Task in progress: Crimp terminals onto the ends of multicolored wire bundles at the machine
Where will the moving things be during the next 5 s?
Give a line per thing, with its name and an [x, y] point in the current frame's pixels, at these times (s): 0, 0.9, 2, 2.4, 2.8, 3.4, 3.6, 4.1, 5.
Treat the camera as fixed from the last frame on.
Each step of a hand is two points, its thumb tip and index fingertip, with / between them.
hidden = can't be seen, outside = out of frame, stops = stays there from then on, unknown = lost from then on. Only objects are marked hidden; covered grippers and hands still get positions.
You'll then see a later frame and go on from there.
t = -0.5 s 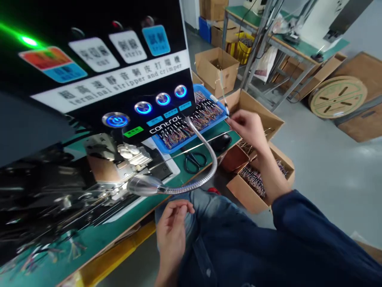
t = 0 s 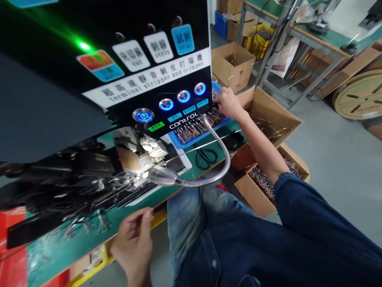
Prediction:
multicolored wire bundle with black sleeve: [102, 218] [148, 221] [173, 219] [169, 210] [166, 216] [167, 215] [166, 217] [158, 214] [154, 197]
left hand: [147, 211]/[144, 209] [146, 233]/[141, 234] [161, 218]/[162, 220] [167, 214]/[162, 217] [161, 217]/[158, 218] [162, 217]/[160, 222] [162, 220]/[161, 223] [148, 209]/[149, 214] [135, 197]/[138, 200]
right hand: [215, 97]/[216, 100] [146, 234]/[148, 230] [166, 233]/[167, 231] [150, 222]/[158, 220] [148, 220]/[156, 218] [146, 214]/[145, 217] [140, 208]/[146, 209] [138, 210]/[133, 206] [134, 184]/[139, 194]

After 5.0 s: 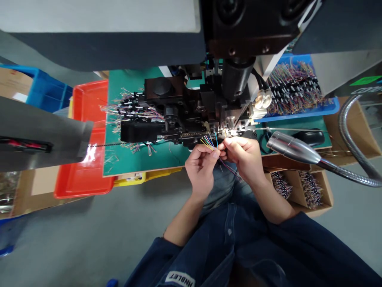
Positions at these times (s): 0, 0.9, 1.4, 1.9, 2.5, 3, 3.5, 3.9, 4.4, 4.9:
multicolored wire bundle with black sleeve: [218, 157] [221, 164] [220, 160] stops
left hand: [216, 150]/[213, 154] [220, 160]/[216, 163] [220, 154]/[215, 158] [219, 152]/[213, 155] stops
right hand: [224, 139]/[217, 149] [223, 154]/[215, 155] [224, 141]/[217, 148] [224, 137]/[216, 146] [224, 137]/[217, 148] [221, 138]/[215, 149] [222, 138]/[216, 148] stops

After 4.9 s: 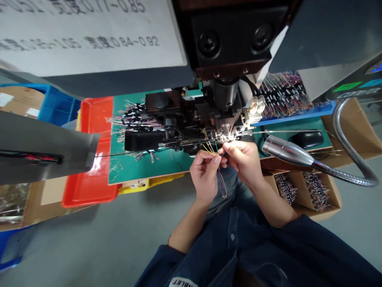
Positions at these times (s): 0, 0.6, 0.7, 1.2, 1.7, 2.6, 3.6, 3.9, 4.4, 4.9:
right hand: [222, 142]/[218, 154] [220, 144]/[215, 155] [217, 149]/[215, 156] [221, 144]/[216, 153] [218, 147]/[215, 155] [218, 146]/[216, 155] [221, 143]/[216, 152] [218, 149]/[218, 156] [219, 147]/[216, 155] [221, 143]/[216, 152]

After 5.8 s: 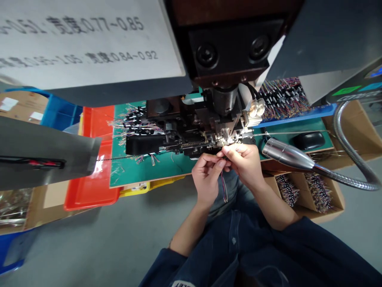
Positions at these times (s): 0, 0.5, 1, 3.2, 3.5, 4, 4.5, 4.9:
multicolored wire bundle with black sleeve: [222, 167] [225, 172] [231, 186] hidden hidden hidden hidden hidden
multicolored wire bundle with black sleeve: [153, 158] [153, 158] [153, 158] [153, 158] [155, 158] [168, 166] [211, 185] [220, 184]
left hand: [224, 159]/[219, 163] [223, 163]/[220, 166] [232, 175]/[226, 179] [166, 160]/[166, 154] [168, 172]/[165, 167] [174, 179]/[170, 180] [216, 186]/[212, 187] [224, 183]/[218, 185]
right hand: [220, 146]/[216, 155] [220, 156]/[215, 154] [229, 167]/[223, 174] [341, 77]/[326, 81] [350, 150]/[335, 141] [233, 192]/[218, 193] [216, 200]/[214, 191] [217, 206]/[217, 202]

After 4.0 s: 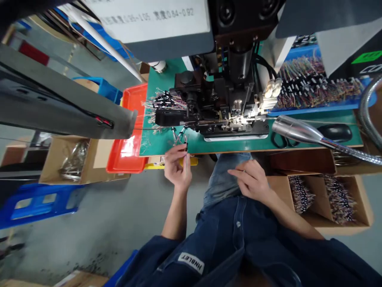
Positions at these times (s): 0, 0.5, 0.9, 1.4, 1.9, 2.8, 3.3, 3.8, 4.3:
multicolored wire bundle with black sleeve: [185, 143] [221, 165] [229, 166] [232, 174] [235, 172] [238, 164] [237, 167] [236, 166] [234, 167]
left hand: [189, 153]/[185, 153] [225, 163]/[221, 164] [233, 162]/[227, 163] [231, 151]/[229, 156] [237, 157]/[230, 149] [243, 166]/[233, 145] [242, 167]/[236, 166] [242, 165]/[236, 165] [238, 162]/[232, 164]
right hand: [240, 175]/[226, 170] [224, 176]/[223, 169] [224, 181]/[224, 179] [236, 183]/[234, 189] [239, 181]/[237, 187] [239, 164]/[241, 165] [242, 160]/[243, 162] [239, 163]/[236, 160] [238, 161]/[238, 160]

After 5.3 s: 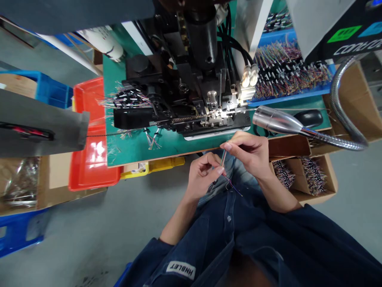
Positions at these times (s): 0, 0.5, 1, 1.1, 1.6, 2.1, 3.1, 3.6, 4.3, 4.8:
multicolored wire bundle with black sleeve: [221, 170] [218, 161] [216, 148] [214, 146] [214, 142] stops
left hand: [224, 169]/[217, 171] [222, 153]/[215, 157] [216, 144]/[212, 145] [214, 142]/[211, 143] [211, 136]/[209, 139] [214, 138]/[211, 141] [213, 138]/[210, 140] [212, 138]/[210, 141] [216, 139]/[212, 142] [212, 136]/[210, 141]
right hand: [223, 147]/[224, 151] [224, 141]/[217, 132] [217, 131]/[209, 137] [216, 126]/[210, 137] [215, 119]/[209, 130] [210, 123]/[207, 133] [212, 121]/[210, 136] [214, 120]/[210, 132] [211, 124]/[207, 132] [214, 119]/[209, 130]

